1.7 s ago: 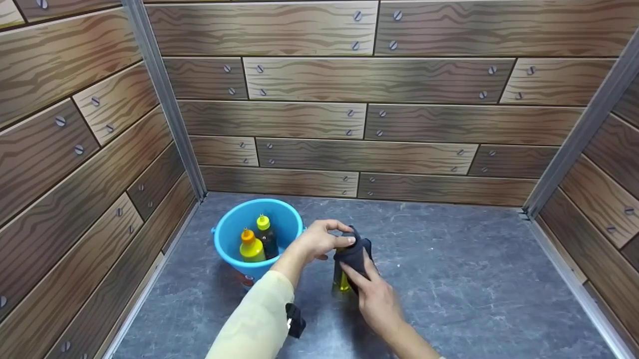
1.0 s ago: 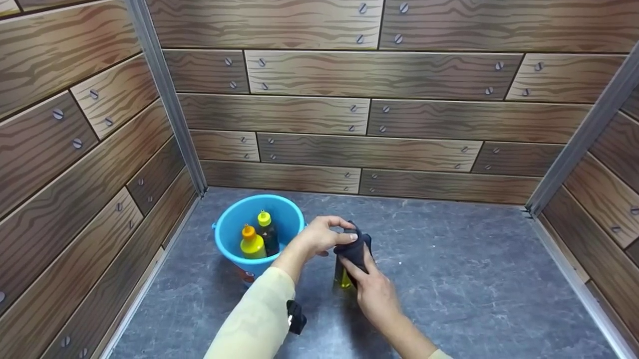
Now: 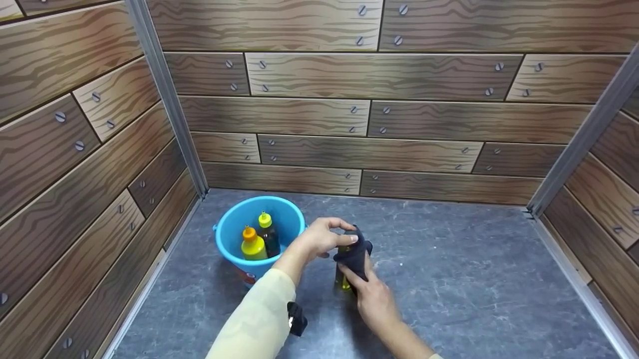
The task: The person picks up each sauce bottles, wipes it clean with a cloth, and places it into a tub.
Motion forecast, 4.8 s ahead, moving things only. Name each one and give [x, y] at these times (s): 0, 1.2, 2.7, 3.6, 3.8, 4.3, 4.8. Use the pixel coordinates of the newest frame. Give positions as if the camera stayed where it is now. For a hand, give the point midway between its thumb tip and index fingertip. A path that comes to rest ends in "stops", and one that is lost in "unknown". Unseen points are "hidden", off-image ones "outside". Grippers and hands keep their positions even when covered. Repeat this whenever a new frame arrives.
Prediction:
black and pink cloth: [355, 258] [365, 285] [371, 285] [389, 276] [389, 274] [385, 268] [380, 264]
right hand: [355, 277] [356, 299] [361, 301] [390, 289] [390, 286] [389, 282] [384, 280]

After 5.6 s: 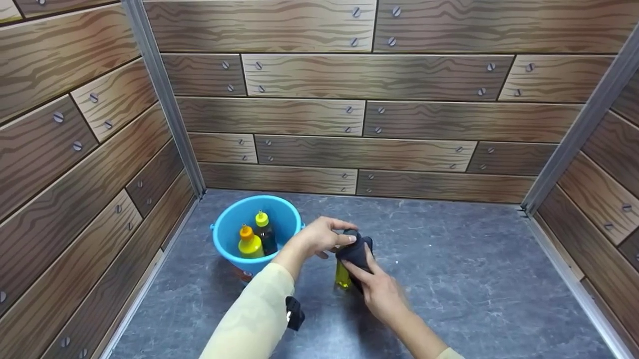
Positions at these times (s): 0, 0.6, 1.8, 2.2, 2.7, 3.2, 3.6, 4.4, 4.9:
black and pink cloth: [356, 258] [353, 256] [362, 278] [370, 282] [373, 285] [372, 282] [367, 265] [359, 256] [359, 256]
right hand: [358, 272] [356, 272] [359, 292] [360, 301] [362, 296] [368, 289] [372, 275] [364, 269] [364, 271]

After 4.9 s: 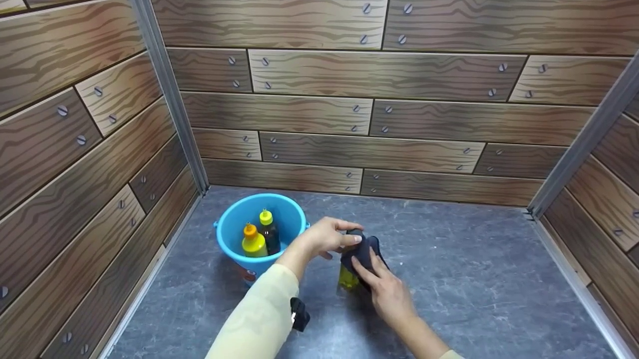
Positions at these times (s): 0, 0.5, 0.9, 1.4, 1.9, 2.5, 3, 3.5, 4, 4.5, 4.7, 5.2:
clear bottle of yellow oil with black cap: [350, 263] [350, 262] [350, 262] [351, 262] [351, 262] [352, 261] [351, 262] [350, 255] [331, 222] [297, 200] [283, 193] [272, 205]
black and pink cloth: [363, 257] [365, 264] [365, 269] [372, 278] [380, 281] [425, 282] [430, 280] stops
left hand: [371, 237] [370, 236] [370, 236] [370, 236] [370, 237] [371, 237] [372, 241] [365, 228] [336, 192] [294, 167] [279, 161] [271, 173]
right hand: [368, 272] [369, 279] [368, 282] [367, 293] [373, 297] [412, 291] stops

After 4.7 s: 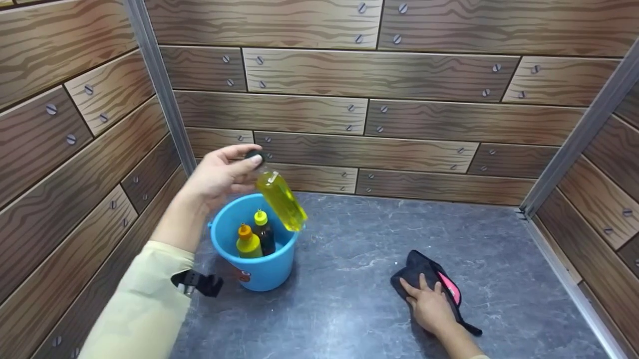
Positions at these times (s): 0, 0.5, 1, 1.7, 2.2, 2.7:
clear bottle of yellow oil with black cap: [278, 193] [267, 205] [270, 225] [272, 232] stops
left hand: [274, 161] [266, 173] [280, 197] [288, 209] [288, 215] [287, 215]

